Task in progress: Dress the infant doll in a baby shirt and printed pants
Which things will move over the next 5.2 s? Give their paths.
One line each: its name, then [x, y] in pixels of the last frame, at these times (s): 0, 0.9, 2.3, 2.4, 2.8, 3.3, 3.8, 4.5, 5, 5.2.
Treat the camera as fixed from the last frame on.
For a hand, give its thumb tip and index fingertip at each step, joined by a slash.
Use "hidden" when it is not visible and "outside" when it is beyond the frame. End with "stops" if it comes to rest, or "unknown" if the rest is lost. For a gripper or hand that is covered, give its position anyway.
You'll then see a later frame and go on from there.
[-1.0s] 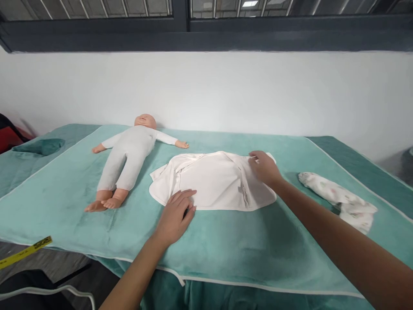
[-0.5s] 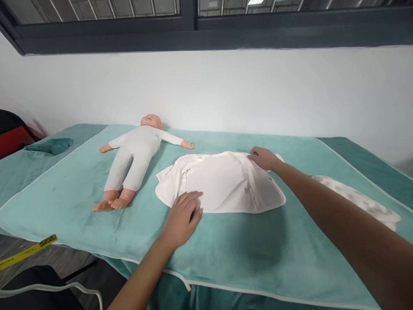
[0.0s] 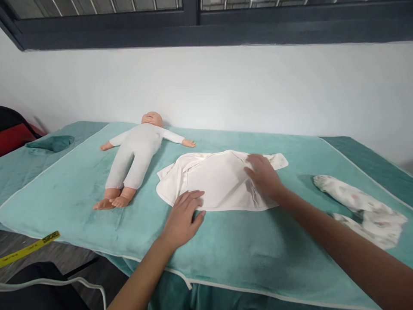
left hand: [202, 211]/[203, 210] [190, 202]/[193, 201] [171, 169]/[172, 167] [173, 172]/[174, 170] [167, 175]/[167, 170] [158, 173]/[159, 170] [150, 170]/[156, 166] [160, 175]/[163, 165] [152, 169]/[159, 166] [154, 171]/[159, 168]
right hand: [247, 168]/[245, 161] [260, 205]/[259, 213] [184, 173]/[185, 174] [182, 171]/[183, 171] [184, 169]/[181, 166] [190, 168]/[184, 172] [190, 166]/[183, 167] [184, 172]/[181, 169] [186, 170]/[181, 163] [189, 167]/[185, 164]

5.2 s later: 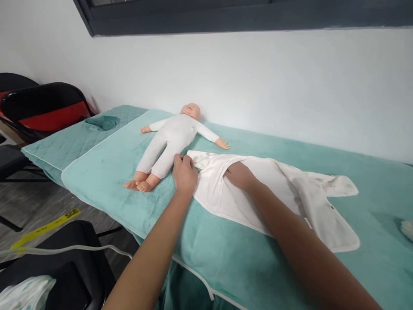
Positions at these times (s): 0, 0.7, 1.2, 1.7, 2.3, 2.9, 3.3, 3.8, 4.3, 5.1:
white baby shirt: [268, 191] [256, 194] [254, 194] [252, 194] [258, 196] stops
right hand: [224, 170]/[219, 165] [263, 177]/[264, 169] [264, 181]/[270, 172] [261, 185]/[266, 174] [233, 211]/[228, 192] [220, 238]/[215, 213] [222, 242]/[214, 221] [224, 245]/[214, 229] [220, 234]/[215, 214] [223, 239]/[214, 224]

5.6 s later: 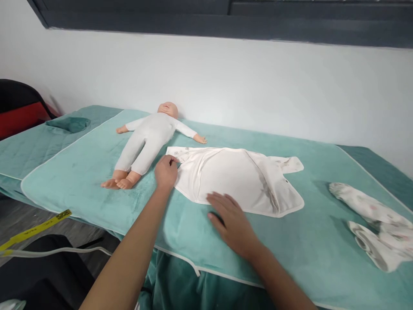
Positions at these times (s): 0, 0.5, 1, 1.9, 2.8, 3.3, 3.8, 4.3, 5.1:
infant doll: [153, 134] [153, 134] [153, 134] [153, 134] [156, 135] [157, 130] [223, 152] [237, 168] [240, 173]
white baby shirt: [230, 179] [230, 178] [229, 179] [237, 179] [250, 196] [250, 196] [250, 196] [250, 196] [212, 194]
left hand: [172, 163]/[178, 163] [172, 164]/[178, 163] [170, 164]/[176, 163] [167, 160]/[173, 154] [139, 126]/[147, 132] [136, 128]/[146, 130] [204, 160]/[208, 143] [215, 167]/[222, 160] [180, 148]/[184, 146]
right hand: [212, 214]/[206, 199] [249, 203]/[255, 191] [237, 182]/[244, 171] [231, 194]/[232, 180] [170, 112]/[180, 117] unknown

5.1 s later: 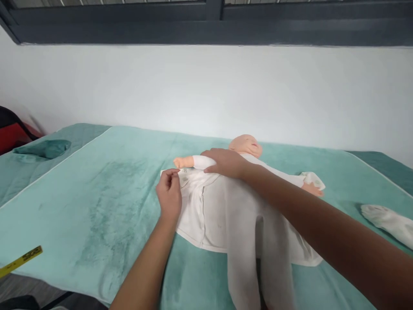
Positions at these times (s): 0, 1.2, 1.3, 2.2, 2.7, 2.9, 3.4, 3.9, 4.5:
infant doll: [253, 203] [253, 204] [252, 205] [253, 204] [252, 205] [253, 202] [251, 197] [245, 198] [246, 205]
white baby shirt: [216, 215] [215, 213] [216, 213] [216, 213] [215, 212] [215, 209] [213, 206] [227, 202] [239, 202]
left hand: [176, 176]/[181, 173] [186, 173]/[181, 174] [195, 177]/[191, 178] [195, 184]/[191, 181] [201, 183]/[199, 175] [203, 183]/[202, 174] [212, 186]/[207, 181] [241, 165]/[246, 169] [212, 249]/[220, 220]
right hand: [205, 171]/[202, 164] [204, 179]/[214, 177] [205, 182]/[214, 177] [204, 181]/[215, 174] [218, 166]/[218, 163] [280, 171]/[279, 177] [280, 180]/[271, 188] [272, 197]/[264, 184] [273, 192]/[261, 184]

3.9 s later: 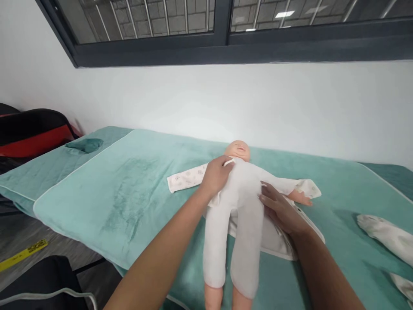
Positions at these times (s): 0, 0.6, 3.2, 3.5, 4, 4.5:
infant doll: [237, 195] [237, 200] [225, 198] [233, 203] stops
white baby shirt: [223, 198] [228, 195] [287, 213] [282, 210] [262, 206] [252, 213]
left hand: [232, 164]/[236, 168] [202, 230]/[210, 208] [266, 184]/[266, 173] [267, 175]/[273, 176] [227, 169]/[235, 166] [238, 197]/[242, 186]
right hand: [258, 194]/[255, 184] [259, 190]/[252, 184] [316, 186]/[300, 176] [287, 208]/[276, 180] [289, 211]/[269, 191] [271, 203]/[265, 204]

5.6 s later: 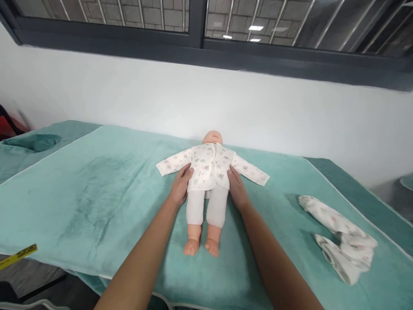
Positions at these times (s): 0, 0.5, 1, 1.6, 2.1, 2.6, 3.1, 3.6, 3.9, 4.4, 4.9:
printed baby pants: [343, 236] [343, 236] [335, 243] [220, 255] [208, 308] hidden hidden hidden outside [230, 298] [228, 274]
left hand: [194, 169]/[193, 164] [172, 172]/[171, 163] [185, 187]/[189, 183] [199, 198]/[202, 182] [171, 177]/[188, 153] [136, 128]/[137, 140] [224, 166]/[205, 172] [273, 236]/[230, 234] [239, 186]/[237, 180] [226, 210]/[223, 182] [213, 206]/[218, 188]
right hand: [229, 170]/[228, 164] [271, 244]/[267, 225] [308, 216]/[310, 209] [215, 209]/[202, 185] [190, 194]/[195, 153] unknown

